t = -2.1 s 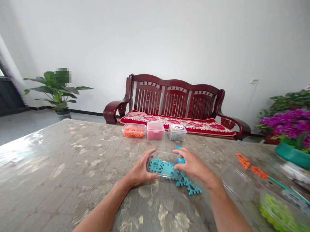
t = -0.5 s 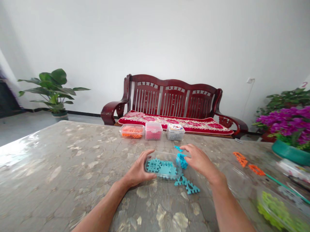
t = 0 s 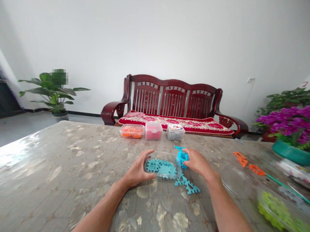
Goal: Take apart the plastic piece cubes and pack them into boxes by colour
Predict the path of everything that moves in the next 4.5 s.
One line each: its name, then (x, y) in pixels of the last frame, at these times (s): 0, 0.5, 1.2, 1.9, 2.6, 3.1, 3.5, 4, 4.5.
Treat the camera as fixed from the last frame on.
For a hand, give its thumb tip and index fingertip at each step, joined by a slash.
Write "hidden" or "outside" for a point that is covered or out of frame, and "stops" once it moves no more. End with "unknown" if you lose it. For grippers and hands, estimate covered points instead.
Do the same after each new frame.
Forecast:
teal triangle piece: (192, 188) (192, 188) (192, 188) (192, 188) (192, 188) (192, 188) (191, 188) (166, 159) (162, 168)
blue square frame piece: (183, 157) (176, 163) (173, 168) (169, 168) stops
blue square grid piece: hidden hidden hidden (182, 158) (155, 166) (150, 164) stops
right hand: (187, 161)/(181, 151) (181, 166)/(172, 155) (176, 167)/(169, 164) (183, 164)/(180, 155) (163, 165)/(162, 152) (193, 180)/(188, 173) (202, 194)/(190, 185) (177, 162)/(168, 158) (163, 162)/(159, 164)

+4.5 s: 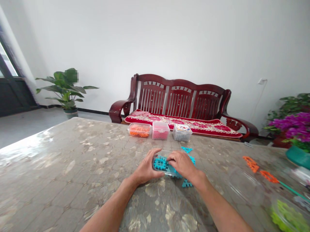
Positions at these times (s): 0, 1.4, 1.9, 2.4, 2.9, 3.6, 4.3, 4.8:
teal triangle piece: (186, 184) (193, 178) (192, 164) (170, 164) hidden hidden hidden hidden
blue square piece: (192, 160) (192, 160) (192, 160) (192, 160) (192, 160) (190, 160) (181, 162) (176, 164)
right hand: (170, 162)/(166, 163) (196, 183)/(190, 174) (196, 170)/(185, 161) (177, 166)/(169, 167) (175, 164)/(166, 166) (191, 166)/(187, 156) (182, 165)/(175, 161) (192, 164)/(188, 154)

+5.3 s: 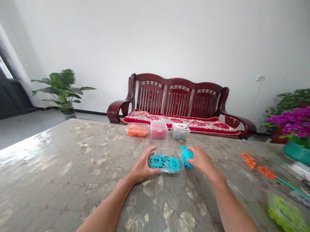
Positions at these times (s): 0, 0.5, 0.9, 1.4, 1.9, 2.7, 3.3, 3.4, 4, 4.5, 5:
blue solid square piece: (187, 155) (182, 151) (159, 156) stops
blue perforated square piece: hidden (187, 161) (187, 161) (187, 161) (184, 157) (179, 150) (181, 149) (180, 149) (182, 151) (170, 162) (167, 162)
left hand: (160, 171)/(157, 148) (160, 172)/(157, 148) (161, 172)/(157, 147) (159, 173)/(160, 159) (161, 172)/(159, 152) (161, 172)/(157, 146) stops
right hand: (191, 160)/(186, 149) (186, 147)/(183, 141) (175, 153)/(169, 150) (189, 162)/(185, 151) unknown

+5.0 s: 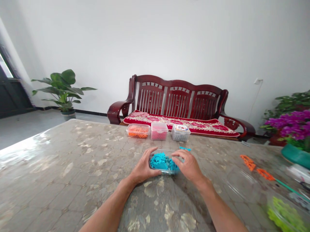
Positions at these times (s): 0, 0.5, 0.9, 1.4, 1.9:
blue triangle piece: (186, 149) (185, 150) (188, 151) (174, 151) (171, 158)
right hand: (175, 156)/(173, 155) (190, 152)/(185, 149) (192, 154)/(189, 154) (180, 154)/(175, 152) (177, 156)/(174, 159)

